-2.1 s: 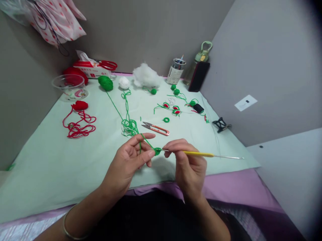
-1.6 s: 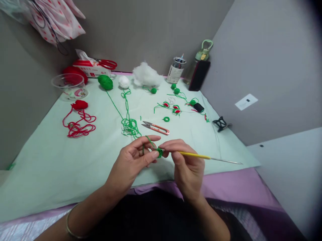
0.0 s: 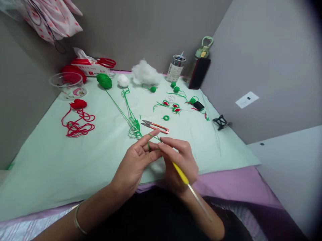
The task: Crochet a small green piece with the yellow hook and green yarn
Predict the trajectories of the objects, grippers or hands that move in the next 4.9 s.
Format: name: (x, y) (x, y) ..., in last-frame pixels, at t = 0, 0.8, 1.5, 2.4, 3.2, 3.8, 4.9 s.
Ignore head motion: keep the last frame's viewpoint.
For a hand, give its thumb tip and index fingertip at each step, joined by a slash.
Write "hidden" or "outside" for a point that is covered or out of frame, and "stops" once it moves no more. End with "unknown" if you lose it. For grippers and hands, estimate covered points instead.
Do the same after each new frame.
yellow crochet hook: hidden (191, 179) (187, 161) (175, 175) (189, 167) (192, 141) (196, 141)
left hand: (164, 149)/(160, 130) (159, 147)/(156, 128) (162, 149)/(162, 135) (162, 147)/(161, 131) (168, 151)/(165, 133) (161, 144)/(165, 134) (159, 143)/(160, 135)

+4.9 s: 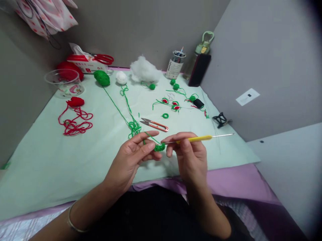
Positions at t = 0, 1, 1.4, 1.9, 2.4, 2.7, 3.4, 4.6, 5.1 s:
yellow crochet hook: (196, 139) (192, 146) (191, 145) (188, 148) (185, 144) (187, 136) (202, 155) (191, 162) (192, 154)
left hand: (157, 142)/(159, 133) (164, 150)/(163, 133) (163, 147)/(162, 134) (160, 144)/(153, 124) (162, 148)/(156, 126) (159, 147)/(157, 131) (158, 144)/(156, 132) (162, 147)/(161, 132) (162, 148)/(158, 127)
right hand: (182, 138)/(173, 140) (173, 141)/(166, 141) (172, 142)/(166, 143) (171, 145)/(164, 143) (170, 143)/(163, 141) (179, 135)/(170, 140) (177, 150)/(168, 149) (167, 152)/(160, 147) (172, 148)/(163, 146)

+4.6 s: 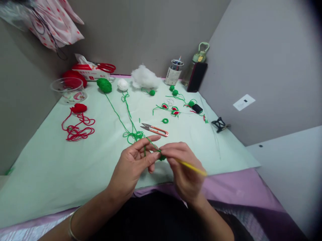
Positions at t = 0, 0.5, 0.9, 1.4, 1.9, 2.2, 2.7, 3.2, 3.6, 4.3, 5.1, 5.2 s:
yellow crochet hook: (190, 167) (191, 159) (197, 146) (193, 159) (201, 152) (190, 189) (203, 156) (219, 187) (195, 177) (195, 156) (189, 154) (187, 151)
green crochet piece with working yarn: (162, 156) (159, 156) (155, 153) (163, 155) (161, 153) (159, 153) (158, 153) (172, 176) (164, 159) (162, 158) (162, 154) (160, 152)
left hand: (162, 152)/(161, 137) (162, 153)/(158, 133) (158, 148)/(159, 139) (163, 149)/(163, 139) (160, 148)/(160, 141) (161, 149)/(159, 138) (159, 149)/(158, 138) (176, 179)/(175, 147) (164, 151)/(165, 139) (162, 155)/(163, 140) (167, 155)/(164, 139) (167, 156)/(162, 136)
right hand: (167, 157)/(160, 152) (171, 153)/(163, 151) (183, 144)/(175, 146) (173, 152)/(167, 149) (184, 150)/(174, 149) (166, 166)/(157, 161) (184, 151)/(175, 150) (188, 187)/(177, 183) (170, 160)/(166, 155) (173, 153)/(168, 151) (170, 149)/(165, 147) (170, 147)/(167, 145)

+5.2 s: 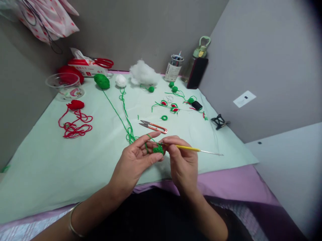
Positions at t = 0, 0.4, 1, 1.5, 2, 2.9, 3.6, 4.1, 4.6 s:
yellow crochet hook: (186, 148) (181, 142) (182, 145) (175, 171) (186, 145) (200, 158) (201, 156) (202, 155) (188, 151)
green crochet piece with working yarn: (158, 149) (158, 150) (155, 148) (158, 150) (161, 152) (157, 150) (152, 146) (151, 150) (159, 155)
left hand: (165, 153)/(161, 132) (165, 154)/(159, 133) (158, 149)/(157, 133) (162, 152)/(157, 132) (160, 151)/(158, 131) (157, 148)/(157, 134) (157, 147)/(152, 129) (154, 147)/(154, 131) (162, 154)/(160, 135)
right hand: (169, 144)/(165, 141) (171, 140)/(166, 139) (169, 143)/(164, 141) (160, 154)/(155, 146) (174, 143)/(167, 142) (178, 154)/(168, 151) unknown

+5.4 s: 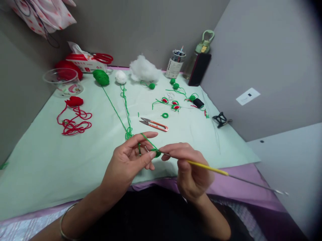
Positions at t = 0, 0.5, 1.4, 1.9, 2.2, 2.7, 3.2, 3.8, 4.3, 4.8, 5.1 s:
yellow crochet hook: (204, 167) (198, 172) (204, 155) (180, 176) (196, 152) (190, 167) (194, 161) (181, 170) (186, 139) (197, 167) (176, 192)
green crochet piece with working yarn: (157, 153) (156, 152) (152, 148) (153, 148) (154, 148) (154, 149) (148, 146) (154, 151) (154, 151) (150, 148) (149, 146)
left hand: (157, 151)/(157, 134) (157, 151)/(155, 135) (155, 146)/(154, 128) (161, 147)/(159, 130) (157, 145)/(154, 128) (155, 143)/(152, 129) (150, 142)/(146, 128) (156, 147)/(148, 125) (151, 144)/(151, 130) (150, 145)/(147, 133) (150, 145)/(145, 129)
right hand: (181, 161)/(170, 155) (170, 164)/(160, 159) (179, 151)/(171, 148) (162, 156)/(156, 148) (175, 147)/(169, 145) (167, 153)/(159, 149) (173, 152)/(166, 150) (162, 153)/(155, 149) (177, 139)/(167, 141) (171, 157)/(159, 154) (154, 160)/(145, 157)

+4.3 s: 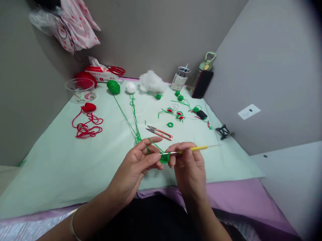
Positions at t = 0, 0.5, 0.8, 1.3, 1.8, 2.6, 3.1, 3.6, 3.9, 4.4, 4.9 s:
yellow crochet hook: (195, 149) (206, 175) (186, 198) (206, 161) (183, 190) (189, 183) (200, 157) (202, 166) (202, 169) (201, 165) (198, 179)
green crochet piece with working yarn: (165, 158) (162, 156) (160, 153) (161, 160) (164, 157) (165, 163) (163, 158) (166, 160) (166, 159) stops
right hand: (186, 148)/(177, 150) (181, 164)/(170, 161) (164, 167)/(157, 163) (187, 159)/(178, 157) (167, 165)/(163, 158) (169, 163)/(164, 155) (183, 153)/(177, 152) (181, 159)/(176, 156) (181, 160)/(175, 156) (180, 158)/(176, 155) (175, 164)/(172, 158)

